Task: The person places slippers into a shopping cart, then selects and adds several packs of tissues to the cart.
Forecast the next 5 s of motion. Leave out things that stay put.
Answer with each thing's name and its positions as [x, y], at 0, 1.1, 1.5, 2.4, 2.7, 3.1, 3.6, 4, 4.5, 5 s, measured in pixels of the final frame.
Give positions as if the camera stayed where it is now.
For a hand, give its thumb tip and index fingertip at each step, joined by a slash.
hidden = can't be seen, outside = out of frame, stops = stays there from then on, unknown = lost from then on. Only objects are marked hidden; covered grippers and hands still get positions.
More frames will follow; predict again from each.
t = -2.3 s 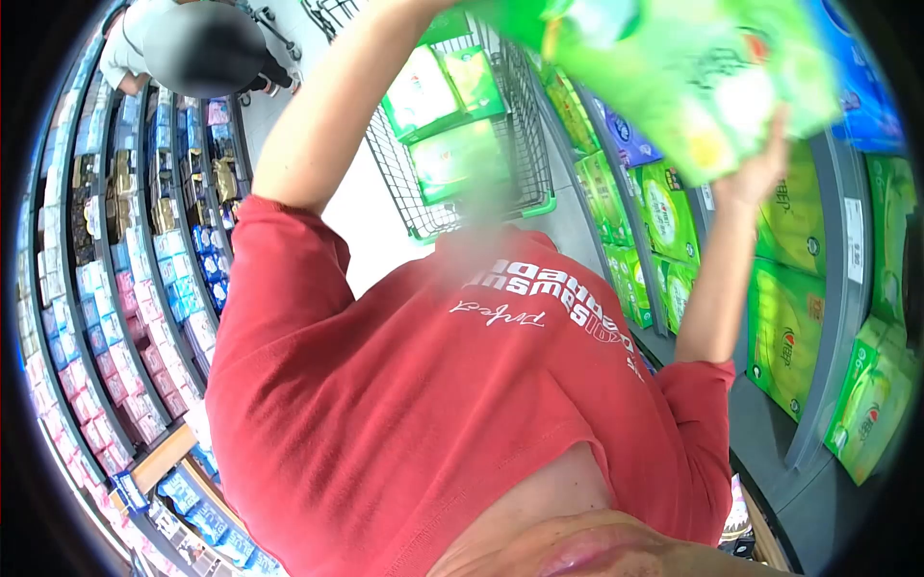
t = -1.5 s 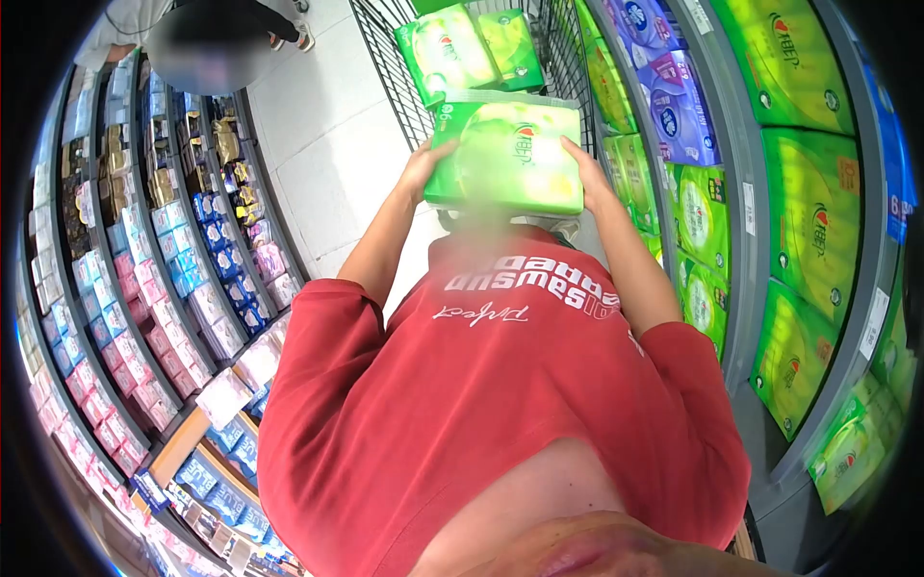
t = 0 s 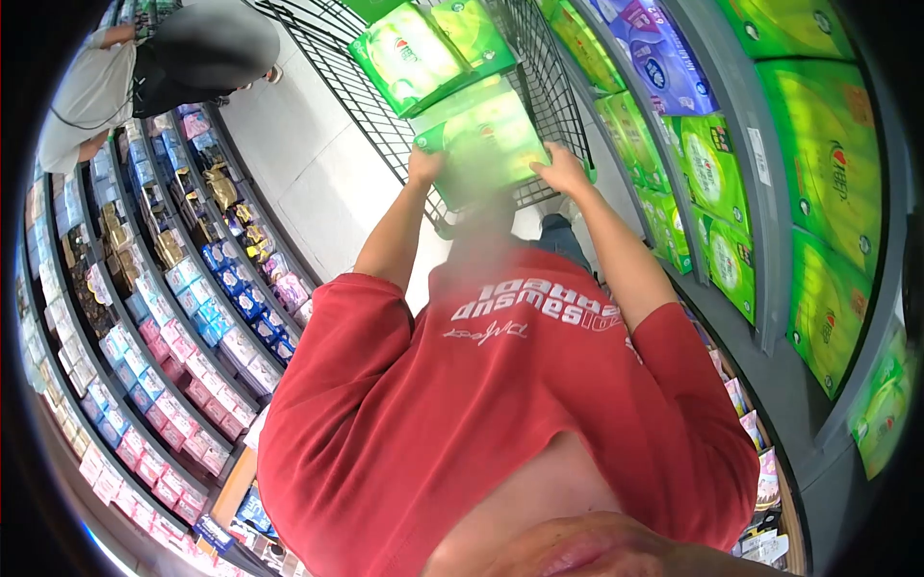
green tissue multipack: [484, 144] [479, 146] [483, 147] [497, 26] outside stops
left hand: [450, 155]/[428, 146] [446, 197]/[427, 180] [445, 183]/[424, 175] outside [455, 76]/[459, 62] [464, 170]/[474, 164] [632, 137]/[635, 130] unknown
right hand: [531, 166]/[546, 143] [535, 132]/[550, 151] [537, 139]/[553, 151] [517, 88]/[533, 87] [503, 94]/[515, 86] [555, 190]/[554, 186] [697, 220]/[702, 204] unknown

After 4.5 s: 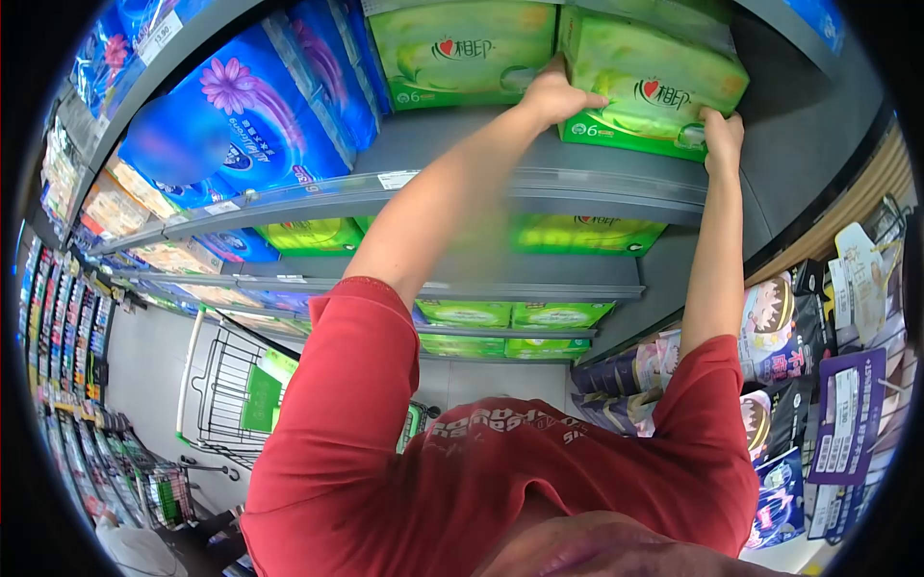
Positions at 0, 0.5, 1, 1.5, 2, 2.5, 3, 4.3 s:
green tissue multipack: [650, 84] [624, 83] [342, 209] [299, 409] [366, 454] [367, 454] [370, 454] [351, 447]
left hand: [604, 103]/[572, 64] [566, 158]/[497, 78] [275, 328]/[210, 268] [264, 439]/[267, 430] [345, 475]/[358, 473] [346, 476]/[360, 474] [344, 477]/[359, 474] [353, 486]/[351, 481]
right hand: [705, 107]/[711, 105] [730, 134]/[736, 120] [542, 171]/[528, 143] [302, 368]/[311, 354] [355, 416]/[370, 420] [355, 420]/[369, 427] [363, 419]/[376, 422] [356, 424]/[346, 402]

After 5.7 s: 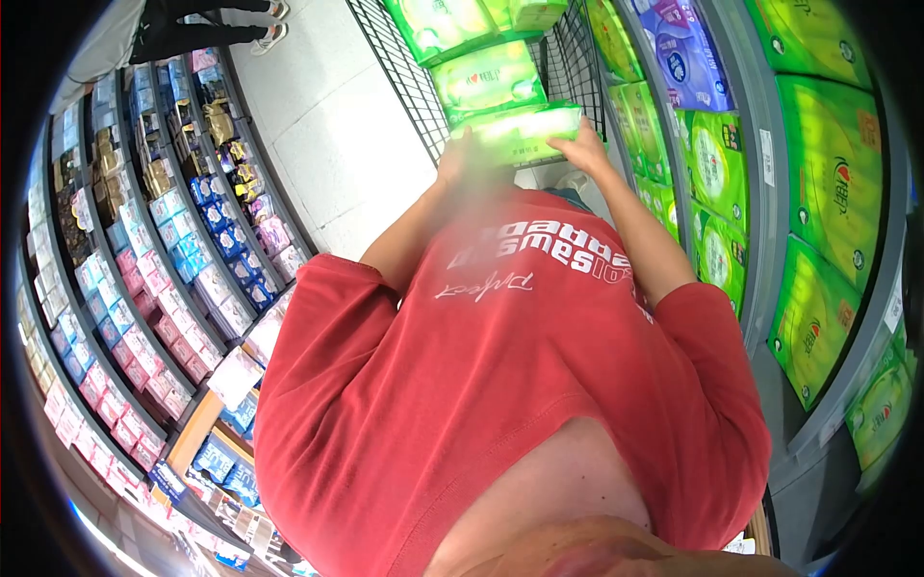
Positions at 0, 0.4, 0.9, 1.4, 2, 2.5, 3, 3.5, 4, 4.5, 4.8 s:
green tissue multipack: [515, 137] [508, 136] [508, 134] [504, 111] [458, 5] stops
wire shopping cart with green trim: [484, 72] [484, 72] [484, 72] [484, 72] [478, 45] outside outside outside outside stops
left hand: [470, 127]/[483, 136] [472, 149]/[457, 151] [471, 151]/[459, 144] [459, 135]/[448, 138] [433, 143]/[413, 140] [442, 163]/[442, 166] [429, 117]/[425, 129] [414, 87]/[411, 98] [478, 116]/[473, 118] outside unknown
right hand: [550, 141]/[578, 120] [546, 143]/[576, 121] [562, 142]/[584, 121] [548, 111]/[568, 95] [608, 119]/[615, 111] [582, 148]/[581, 153] [577, 105]/[592, 94] [621, 216]/[626, 219] [607, 166]/[606, 167] [802, 131]/[813, 124] unknown

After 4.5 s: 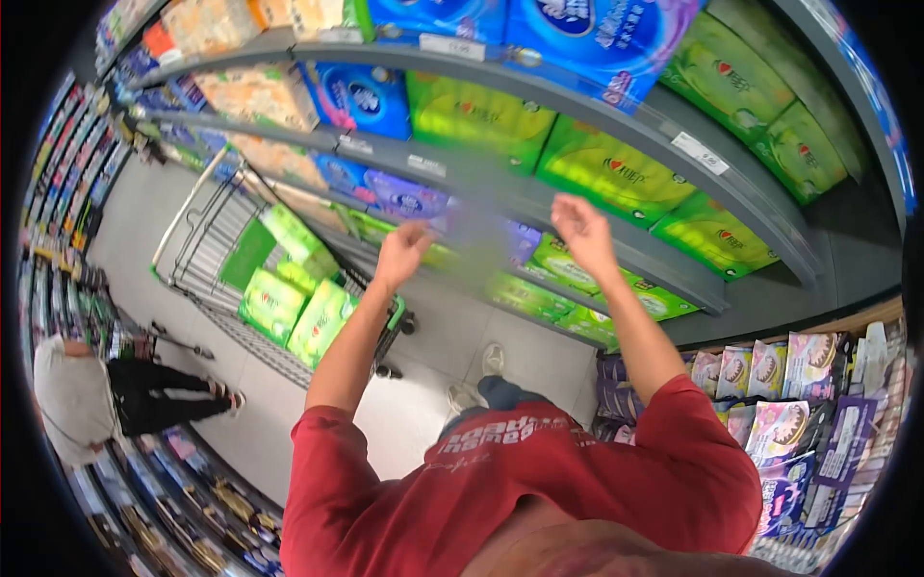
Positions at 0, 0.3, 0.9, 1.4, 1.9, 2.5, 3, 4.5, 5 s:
blue Vinda tissue multipack: [595, 40] [595, 40] [620, 5] [675, 20] [500, 31] [282, 276] [295, 301] [220, 273] [220, 273]
left hand: [430, 239]/[424, 229] [524, 60]/[505, 30] [565, 13]/outside [595, 61]/[564, 18] [388, 72]/outside [277, 294]/[246, 261] [305, 340]/[272, 315] [247, 322]/[236, 329] [291, 334]/[294, 332]
right hand: [557, 218]/[557, 201] [647, 65]/[690, 56] [636, 38]/[667, 33] [678, 105]/[715, 79] [594, 76]/[644, 31] [334, 291]/[336, 266] [348, 321]/[345, 311] [269, 307]/[271, 287] [408, 294]/[412, 295]

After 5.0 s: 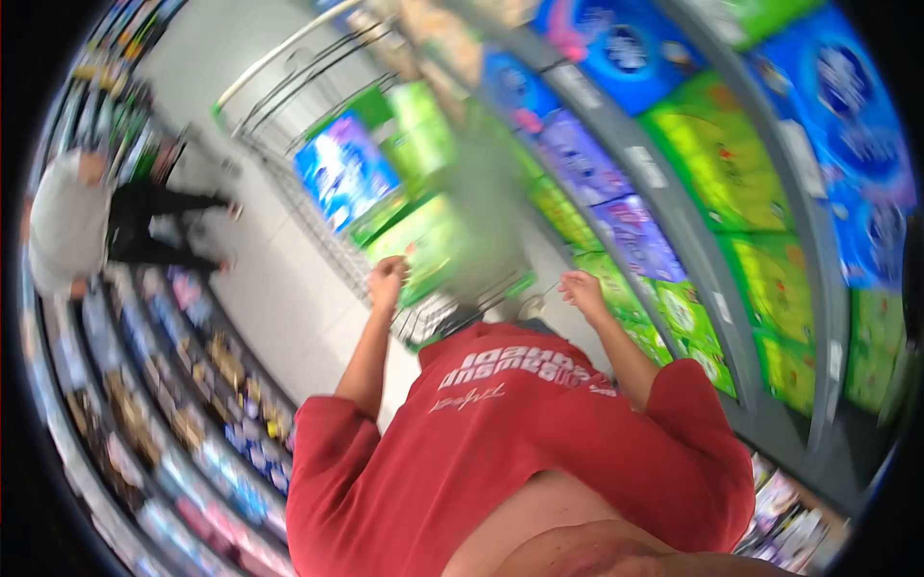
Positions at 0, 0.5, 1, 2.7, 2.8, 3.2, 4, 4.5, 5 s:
blue Vinda tissue multipack: [845, 101] [845, 101] [847, 85] hidden [645, 205] [468, 240] [423, 241] stops
left hand: [402, 265]/[404, 260] [696, 107]/[691, 77] [835, 72]/[816, 22] unknown
right hand: [556, 278]/[555, 276] [781, 211]/[791, 199] [867, 158]/[886, 171] unknown

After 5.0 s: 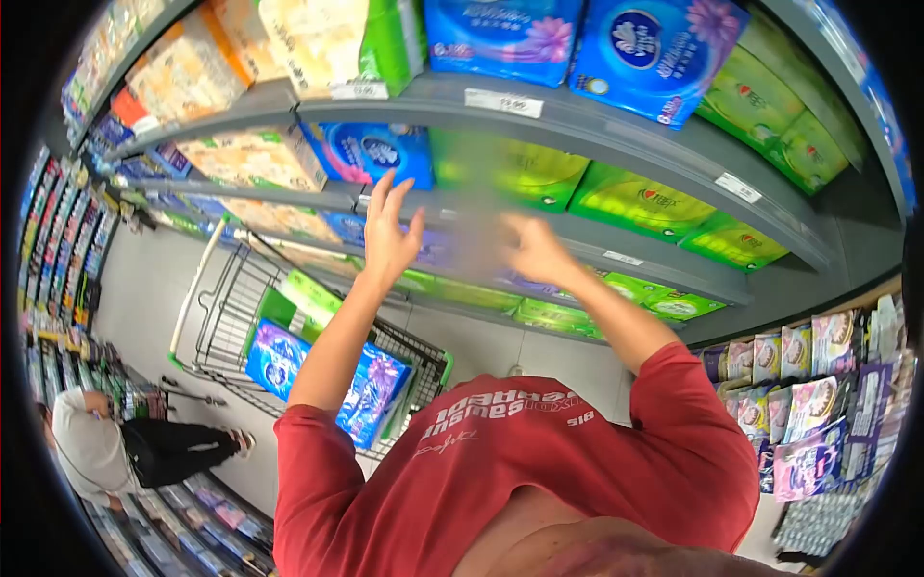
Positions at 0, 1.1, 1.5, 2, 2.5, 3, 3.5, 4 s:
blue Vinda tissue multipack: [657, 55] [663, 64] [706, 83] [639, 61] [403, 287] [379, 355] [412, 381] [396, 386]
left hand: [418, 211]/[409, 181] [654, 98]/[618, 30] [665, 115]/[662, 61] [582, 153]/outside [312, 348]/[270, 300] [337, 394]/[333, 385] [361, 406]/[370, 405] [351, 407]/[360, 406]
right hand: [485, 247]/[485, 228] [714, 96]/[730, 80] [712, 140]/[717, 121] [713, 98]/[729, 71] [399, 330]/[385, 286] [390, 361]/[389, 347] [407, 364]/[424, 361] [379, 366]/[395, 366]

